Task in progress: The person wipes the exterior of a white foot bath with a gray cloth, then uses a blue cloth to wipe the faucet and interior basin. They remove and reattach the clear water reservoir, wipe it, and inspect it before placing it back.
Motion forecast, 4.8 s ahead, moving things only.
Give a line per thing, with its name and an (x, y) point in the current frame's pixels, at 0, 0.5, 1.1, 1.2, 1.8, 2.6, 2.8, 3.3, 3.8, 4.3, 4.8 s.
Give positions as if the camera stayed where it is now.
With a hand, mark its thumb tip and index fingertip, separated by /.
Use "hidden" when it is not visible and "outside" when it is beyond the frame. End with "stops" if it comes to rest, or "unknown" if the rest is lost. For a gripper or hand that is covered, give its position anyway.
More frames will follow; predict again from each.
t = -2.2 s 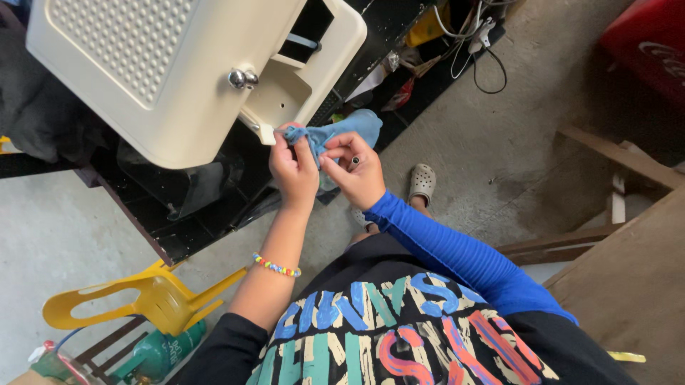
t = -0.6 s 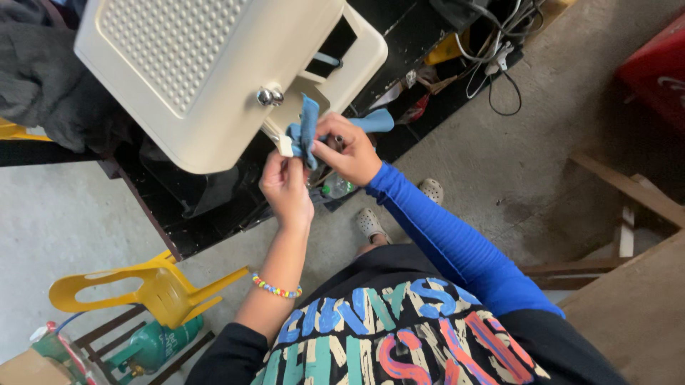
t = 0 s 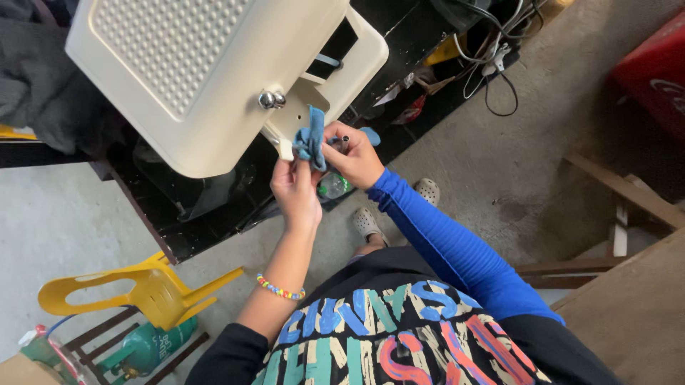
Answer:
blue cloth: (312, 140) (313, 133) (301, 127) (300, 132) (298, 132) (303, 134) (307, 131) (311, 138) (320, 195) (330, 112) (340, 107)
small metal nozzle tube: (339, 141) (340, 134) (326, 155) (320, 162) (315, 161) (321, 155) (322, 155) (339, 140) hidden hidden hidden
left hand: (303, 150)/(304, 146) (302, 152)/(301, 146) (303, 153)/(302, 152) (303, 152)/(300, 150) (302, 146)/(316, 134) (308, 154)/(314, 147) (310, 155)/(315, 148) (312, 158)/(315, 158) (294, 189)/(298, 179) (285, 211)/(260, 185) (296, 274)/(298, 256)
right hand: (318, 143)/(319, 141) (318, 146)/(318, 142) (308, 151)/(300, 135) (309, 153)/(295, 134) (312, 156)/(302, 137) (326, 154)/(318, 140) (330, 157)/(323, 144) (324, 141)/(323, 138) (326, 229)/(303, 210) (333, 131)/(334, 110) (338, 142)/(327, 126)

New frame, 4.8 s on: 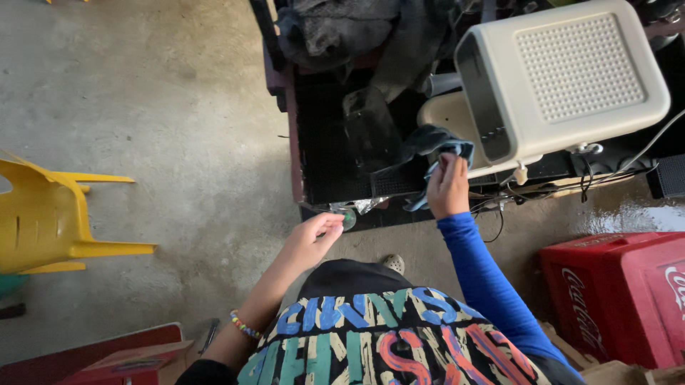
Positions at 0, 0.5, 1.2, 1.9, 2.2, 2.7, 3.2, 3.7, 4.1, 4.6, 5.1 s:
blue cloth: (439, 150) (443, 162) (421, 167) stops
clear plastic water reservoir: (371, 130) (371, 130) (371, 130) (324, 154) (354, 188) (463, 296) outside outside outside (518, 298) (529, 195)
left hand: (339, 228)/(341, 217) (337, 230)/(340, 219) (309, 223)/(306, 208) (330, 219)/(317, 187) (313, 207)/(293, 170) (405, 281)/(448, 219) outside outside outside/(675, 367) (457, 277)/(501, 213) (468, 194)/(507, 117)
right hand: (439, 166)/(443, 153) (470, 133)/(474, 118) (324, 202)/(383, 159) (320, 201)/(368, 157) (349, 243)/(407, 183) (420, 329)/(513, 290) outside outside outside (468, 332)/(594, 293) (488, 253)/(611, 177)

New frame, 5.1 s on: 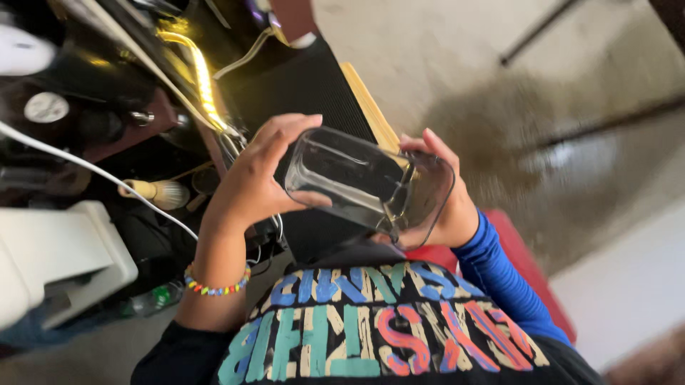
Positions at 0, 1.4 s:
clear plastic water reservoir: (369, 186) (297, 99)
left hand: (331, 204)/(317, 122) (269, 120)/(229, 48)
right hand: (383, 245)/(432, 133) (333, 148)/(339, 29)

